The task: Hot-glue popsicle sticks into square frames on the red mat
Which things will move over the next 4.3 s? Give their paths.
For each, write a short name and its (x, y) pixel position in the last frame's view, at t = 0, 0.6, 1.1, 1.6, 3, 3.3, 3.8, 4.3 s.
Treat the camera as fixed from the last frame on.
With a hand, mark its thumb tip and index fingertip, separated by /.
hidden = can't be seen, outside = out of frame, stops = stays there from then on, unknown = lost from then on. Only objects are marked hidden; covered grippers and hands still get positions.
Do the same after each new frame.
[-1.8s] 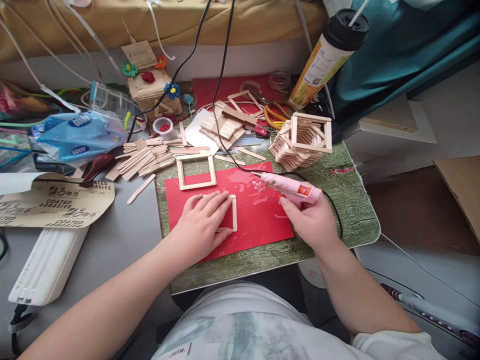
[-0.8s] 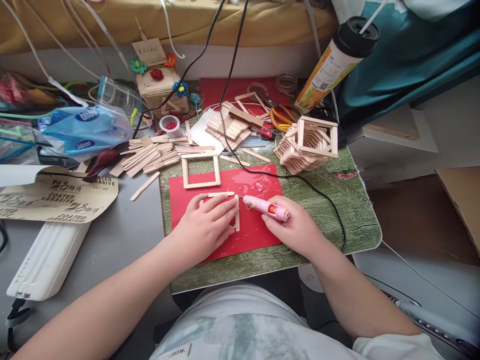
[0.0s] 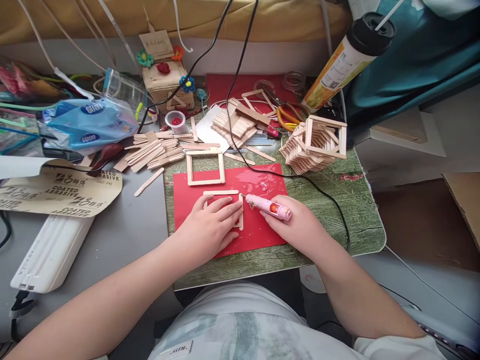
pink hot glue gun: (269, 206) (268, 207) (269, 207) (269, 207) (272, 238) stops
right hand: (264, 212)/(275, 219) (264, 212)/(280, 219) (266, 212)/(282, 218) (265, 213)/(280, 221) (273, 242)/(281, 246) (273, 240)/(282, 245) stops

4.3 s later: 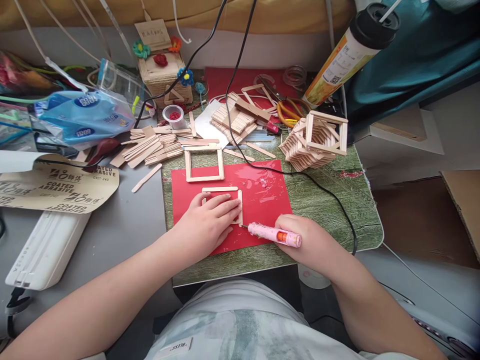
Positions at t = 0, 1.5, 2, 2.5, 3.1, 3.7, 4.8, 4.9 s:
pink hot glue gun: (274, 235) (295, 184) (299, 186) stops
left hand: (233, 223)/(244, 210) (233, 224)/(244, 209) (231, 223)/(240, 204) (227, 216)/(232, 189) (228, 220)/(232, 189) (231, 223)/(237, 193) stops
right hand: (273, 234)/(285, 242) (284, 192)/(293, 191) (305, 220)/(326, 213) (255, 213)/(238, 208) (254, 214)/(238, 208) (254, 213)/(238, 208) (246, 219)/(240, 210) (248, 217)/(240, 210)

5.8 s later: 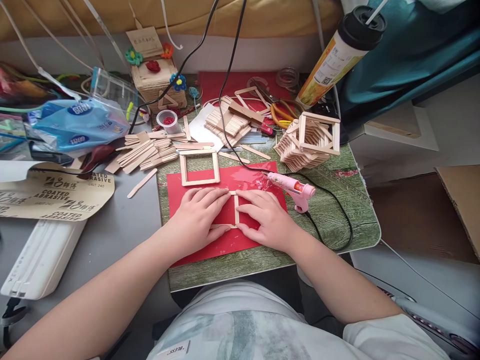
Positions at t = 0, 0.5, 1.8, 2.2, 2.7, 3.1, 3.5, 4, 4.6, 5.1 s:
square popsicle stick frame: (221, 209) (220, 209) (222, 211) (228, 213) (229, 213) (228, 214) (228, 214) (230, 202) (226, 197) (225, 201)
left hand: (230, 224)/(232, 196) (230, 224)/(232, 197) (227, 226)/(236, 198) (227, 230)/(241, 204) (229, 230)/(241, 205) (229, 230)/(241, 206) (230, 231)/(241, 206) (223, 217)/(233, 192) (216, 209)/(225, 184) (213, 205)/(214, 195)
right hand: (242, 223)/(237, 214) (242, 223)/(235, 212) (249, 209)/(245, 195) (247, 201)/(243, 200) (248, 200)/(246, 203) (247, 200)/(246, 204) (246, 200)/(245, 204) (244, 204)/(236, 203) (250, 202)/(239, 198) (250, 197)/(243, 196)

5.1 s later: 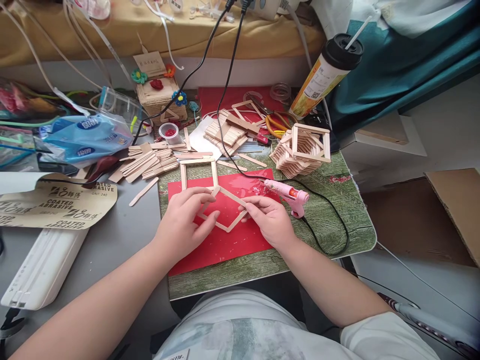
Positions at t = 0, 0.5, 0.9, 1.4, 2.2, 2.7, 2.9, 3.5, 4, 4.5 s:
square popsicle stick frame: (223, 208) (220, 215) (220, 216) (220, 215) (225, 214) (225, 213) (226, 211) (223, 210) (222, 200) (211, 177)
left hand: (213, 211)/(213, 202) (209, 208)/(207, 207) (208, 207)/(207, 208) (207, 208)/(206, 207) (208, 211)/(209, 210) (209, 212)/(210, 205) (210, 207)/(207, 193) (195, 197)/(189, 181) (167, 179)/(175, 186) (197, 194)/(194, 189)
right hand: (247, 204)/(241, 202) (242, 213)/(243, 209) (241, 215)/(245, 214) (241, 216)/(245, 216) (248, 217)/(249, 217) (249, 212)/(251, 210) (248, 207)/(252, 208) (245, 209)/(250, 208) (243, 206)/(249, 204) (224, 194)/(233, 192)

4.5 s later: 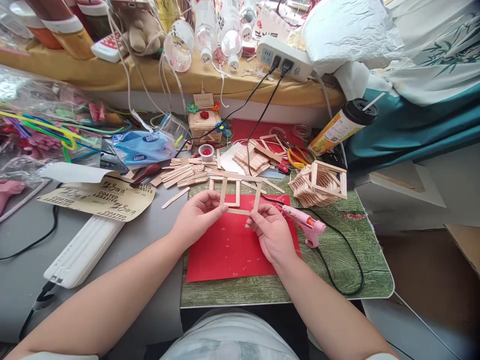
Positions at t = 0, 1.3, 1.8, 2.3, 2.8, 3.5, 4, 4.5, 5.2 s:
square popsicle stick frame: (241, 195) (224, 191) stops
small stack of popsicle stick frames: (329, 179) (329, 179) (329, 179) (329, 179) (329, 179) (331, 177) (340, 165) (318, 170) (235, 200)
left hand: (229, 207)/(225, 203) (217, 206)/(220, 198) (219, 203)/(220, 202) (222, 206)/(222, 202) (221, 203)/(220, 202) (220, 204)/(220, 203) (220, 204)/(220, 204) (220, 205)/(221, 203) (233, 223)/(232, 222)
right hand: (253, 212)/(258, 211) (252, 214)/(252, 214) (251, 215)/(251, 215) (251, 214)/(250, 214) (249, 214)/(248, 215) (327, 191)/(319, 189) (334, 181)/(327, 182) (330, 185)/(323, 183) (238, 216)/(237, 212)

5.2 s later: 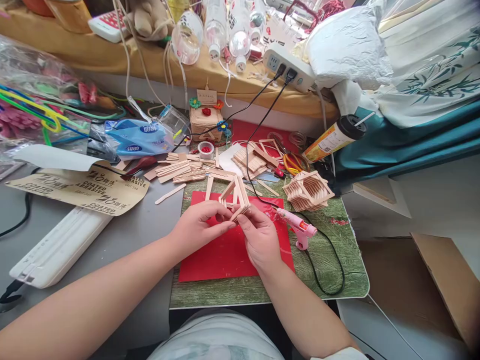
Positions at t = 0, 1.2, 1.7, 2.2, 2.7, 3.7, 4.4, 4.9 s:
square popsicle stick frame: (218, 187) (218, 187) (220, 189) (220, 199) (221, 204) (217, 210) (222, 212) (223, 209)
square popsicle stick frame: (218, 189) (218, 189) (220, 191) (221, 202) (222, 207) (218, 213) (223, 215) (223, 212)
small stack of popsicle stick frames: (235, 199) (221, 186) (225, 186) (227, 194) (227, 199) (224, 206) (227, 208) (229, 204)
left hand: (232, 222)/(230, 221) (205, 183)/(204, 182) (213, 194)/(210, 183) unknown
right hand: (238, 215)/(237, 212) (219, 202)/(219, 206) (228, 205)/(239, 185) (236, 201)/(236, 192) (231, 202)/(234, 196) (227, 208)/(229, 200) (224, 210)/(234, 215) (228, 207)/(240, 215)

